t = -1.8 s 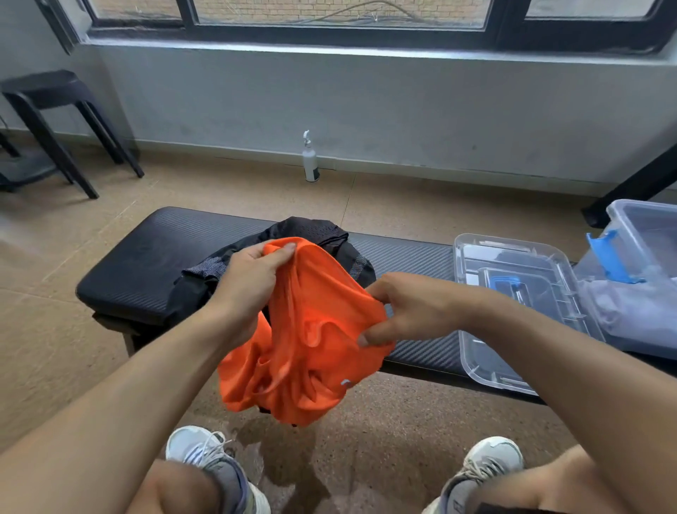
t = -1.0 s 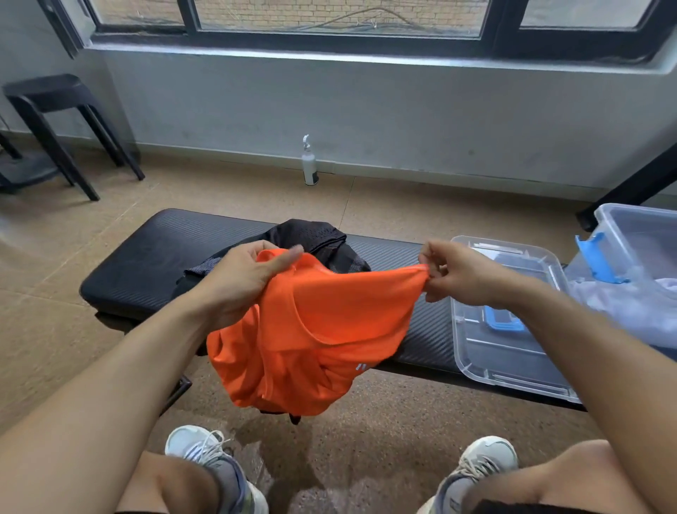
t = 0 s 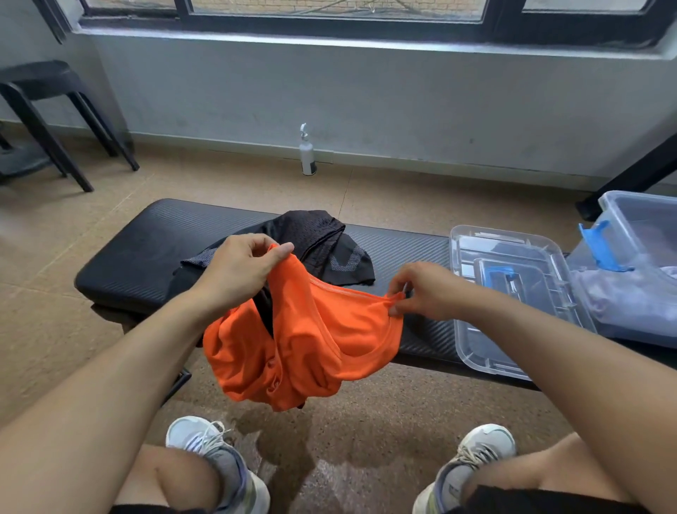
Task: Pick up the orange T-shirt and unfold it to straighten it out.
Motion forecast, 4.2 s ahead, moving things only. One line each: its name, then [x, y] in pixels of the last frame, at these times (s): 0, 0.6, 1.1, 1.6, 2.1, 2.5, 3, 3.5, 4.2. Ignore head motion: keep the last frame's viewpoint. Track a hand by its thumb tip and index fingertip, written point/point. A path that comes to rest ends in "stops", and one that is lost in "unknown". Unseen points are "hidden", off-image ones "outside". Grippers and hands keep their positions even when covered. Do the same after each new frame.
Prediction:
orange T-shirt: [299, 334] [311, 326] hidden [384, 334] [465, 422] [372, 313] [338, 311] [409, 312] [366, 345]
left hand: [293, 241]/[286, 261] [270, 128]/[263, 184] unknown
right hand: [390, 312]/[388, 300] [393, 213]/[409, 206] unknown

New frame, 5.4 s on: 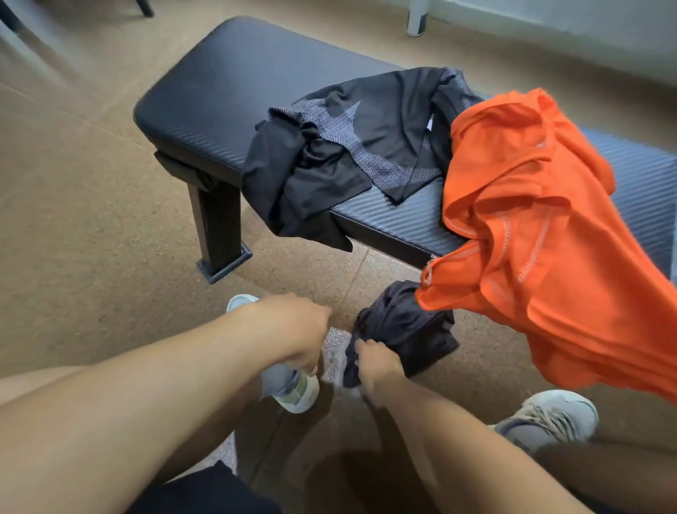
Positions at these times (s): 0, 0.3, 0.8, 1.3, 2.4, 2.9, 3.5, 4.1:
orange T-shirt: [550, 244] [550, 244] [550, 244] [541, 262] [600, 244] [577, 259] [556, 256] [578, 259]
black mesh sports shorts: [404, 329] [362, 333] [499, 366] hidden hidden hidden hidden hidden
left hand: [307, 367]/[323, 313] [299, 334]/[321, 274] [474, 151]/[475, 139] outside [587, 77]/[556, 95] [508, 164]/[542, 99] [465, 163]/[405, 158] [388, 230]/[369, 207]
right hand: [362, 352]/[360, 349] [336, 316]/[343, 311] [542, 164]/[578, 96] [567, 201]/[605, 137] outside [669, 137]/outside [636, 150]/[629, 141] [666, 129]/outside

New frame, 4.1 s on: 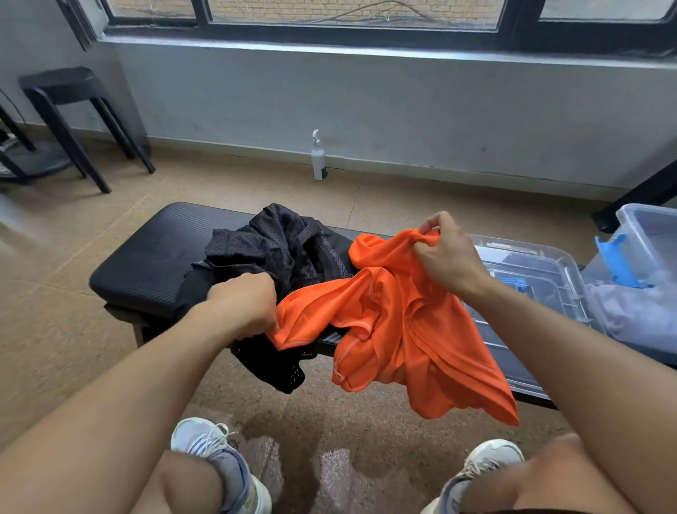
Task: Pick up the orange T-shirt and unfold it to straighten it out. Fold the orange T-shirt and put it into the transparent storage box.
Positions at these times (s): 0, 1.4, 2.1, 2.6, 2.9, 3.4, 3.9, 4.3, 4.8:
orange T-shirt: [407, 323] [377, 346] [360, 365] [267, 353] [302, 347] [399, 343] [429, 292] [504, 32] [435, 310]
left hand: [278, 330]/[263, 317] [340, 261]/[331, 224] [299, 227]/[308, 197] [212, 159]/[214, 136] [214, 172]/[216, 160] [270, 196]/[272, 194] [313, 111]/[314, 123] outside [336, 326]/[332, 332]
right hand: [418, 242]/[420, 233] [351, 282]/[354, 234] [351, 329]/[342, 294] [325, 380]/[346, 369] [419, 322]/[446, 298] [543, 242]/[612, 225] [599, 131]/[589, 150] outside [543, 389]/[565, 387]

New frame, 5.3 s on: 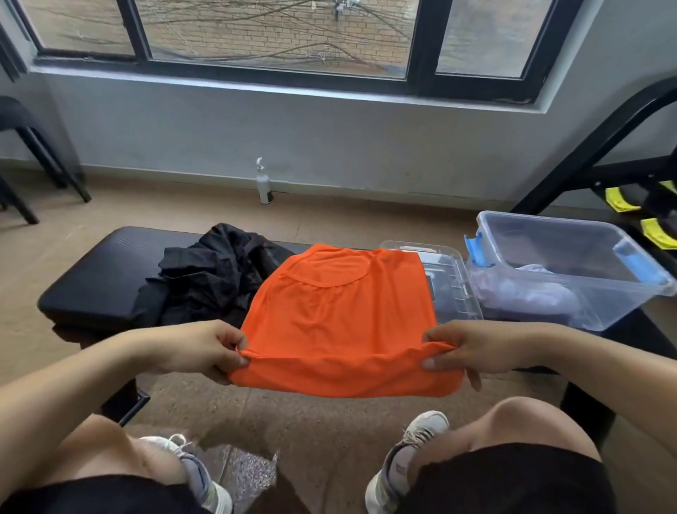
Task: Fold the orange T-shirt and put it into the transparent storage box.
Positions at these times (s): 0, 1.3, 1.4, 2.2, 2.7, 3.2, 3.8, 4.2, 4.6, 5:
orange T-shirt: [347, 321] [348, 283] [350, 285] [356, 288] [360, 286] [374, 286] [334, 305] [331, 286] [333, 284] [324, 300]
left hand: [245, 366]/[243, 370] [294, 236]/[296, 242] [298, 239]/[300, 243] [312, 244]/[304, 229] [356, 288]/[353, 258] [378, 288]/[371, 265] [314, 259]/[308, 262] [302, 278]/[303, 250] [330, 311]/[331, 289] [310, 313]/[302, 315]
right hand: [423, 363]/[442, 363] [413, 252]/[419, 258] [415, 257]/[420, 262] [411, 259]/[425, 258] [401, 255]/[408, 257] [399, 232]/[402, 232] [316, 272]/[318, 259] [315, 363]/[317, 314] [339, 341]/[323, 321] [330, 303]/[333, 306]

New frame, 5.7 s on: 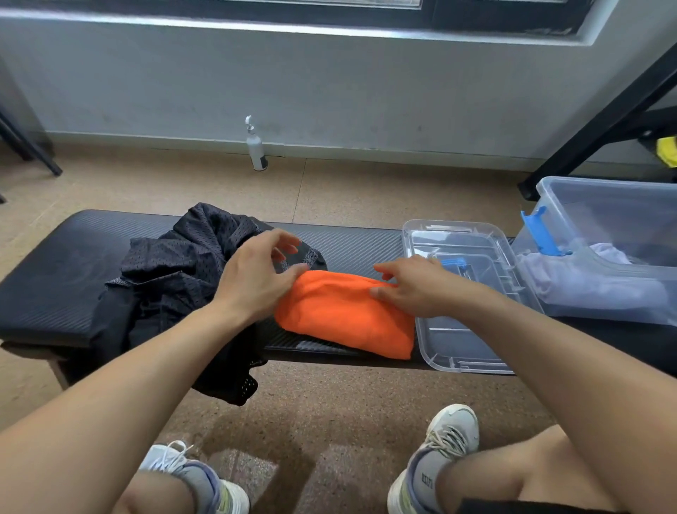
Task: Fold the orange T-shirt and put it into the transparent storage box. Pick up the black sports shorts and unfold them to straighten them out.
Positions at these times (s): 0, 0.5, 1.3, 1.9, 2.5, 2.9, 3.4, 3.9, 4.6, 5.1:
orange T-shirt: [347, 312] [350, 318] [645, 161] [621, 261] [594, 286] [586, 271] stops
black mesh sports shorts: [190, 281] [190, 281] [190, 281] hidden hidden hidden [185, 279] [215, 300] [249, 281] [280, 301]
left hand: [308, 266]/[302, 244] [323, 289]/[317, 252] [606, 249]/[579, 156] [638, 267]/[572, 199] [633, 267]/[573, 200] [586, 262]/[550, 187] [286, 255]/[259, 209] [176, 236]/[182, 239] [198, 192]/[213, 221] [305, 247]/[274, 189]
right hand: [368, 288]/[373, 262] [349, 313]/[357, 298] outside [655, 248]/[613, 249] [571, 283]/[538, 263] [609, 212]/[593, 177] [327, 249]/[311, 220] [272, 281]/[277, 231] [311, 234]/[305, 235] [328, 245]/[336, 245]

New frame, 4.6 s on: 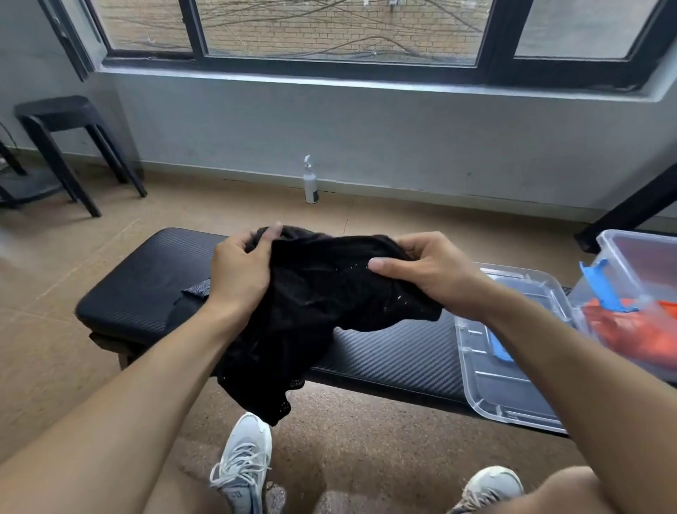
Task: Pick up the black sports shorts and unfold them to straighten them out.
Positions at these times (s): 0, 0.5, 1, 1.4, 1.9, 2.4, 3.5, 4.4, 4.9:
black mesh sports shorts: [307, 302] [343, 327] [358, 333] [359, 370] [395, 388] [422, 403] [379, 348] [365, 391] [349, 385]
left hand: [276, 220]/[285, 245] [366, 276]/[342, 222] [371, 266]/[390, 268] [381, 280]/[374, 288] [327, 230]/[313, 244] [319, 223]/[309, 238] [307, 249]/[286, 258] [339, 271]/[337, 266] [325, 276]/[328, 258]
right hand: [371, 264]/[365, 264] [385, 276]/[393, 276] [381, 326]/[381, 308] [360, 315]/[365, 301] [397, 366]/[400, 366] [420, 289]/[405, 296] [461, 255]/[457, 256] [346, 293]/[340, 284] [341, 322]/[335, 275]

